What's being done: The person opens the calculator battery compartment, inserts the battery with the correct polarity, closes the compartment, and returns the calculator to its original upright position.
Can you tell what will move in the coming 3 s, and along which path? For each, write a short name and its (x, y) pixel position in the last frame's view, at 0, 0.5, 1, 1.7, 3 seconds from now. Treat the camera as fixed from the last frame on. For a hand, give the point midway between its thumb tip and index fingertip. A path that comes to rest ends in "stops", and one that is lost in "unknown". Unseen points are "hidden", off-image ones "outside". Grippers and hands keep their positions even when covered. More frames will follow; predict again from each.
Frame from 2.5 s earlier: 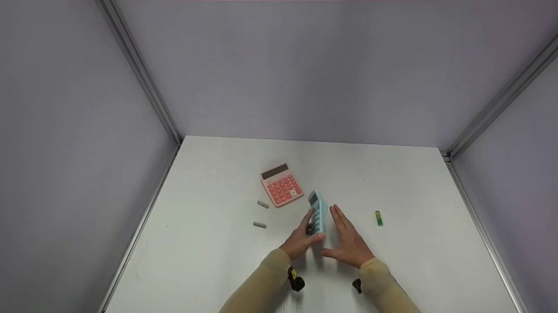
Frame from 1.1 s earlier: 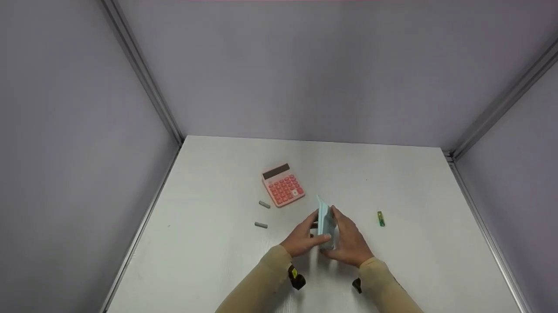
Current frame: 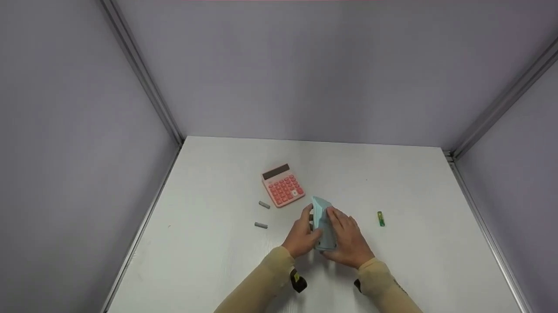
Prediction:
left hand: (317, 215) (314, 214) (310, 213) (306, 211) (309, 231)
right hand: (323, 231) (328, 228) (339, 224) (337, 230) (337, 234)

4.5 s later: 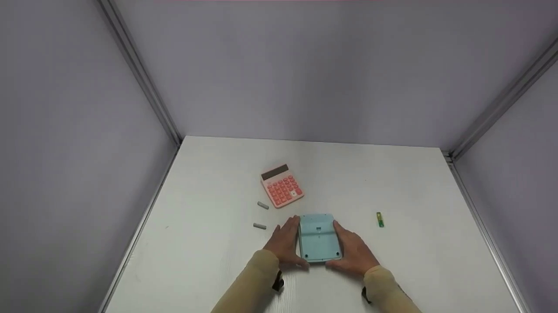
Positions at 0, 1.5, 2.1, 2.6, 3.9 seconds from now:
right hand: (329, 242) (327, 243) (327, 244) (327, 239) (322, 232)

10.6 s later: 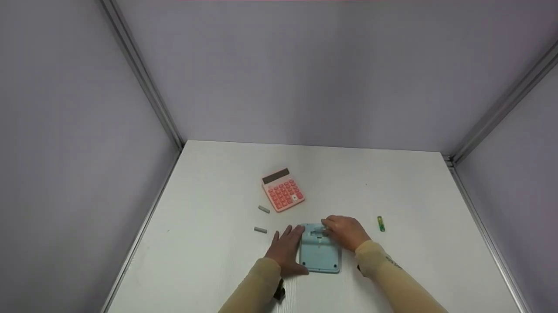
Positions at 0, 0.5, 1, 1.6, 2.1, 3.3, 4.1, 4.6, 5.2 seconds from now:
light blue battery cover: (320, 228) (343, 213) (379, 204) (404, 213) (407, 219) (405, 227) hidden hidden hidden
right hand: (322, 227) (342, 214) (379, 206) (402, 215) (405, 221) (404, 228) (397, 216) (390, 214) (381, 218)

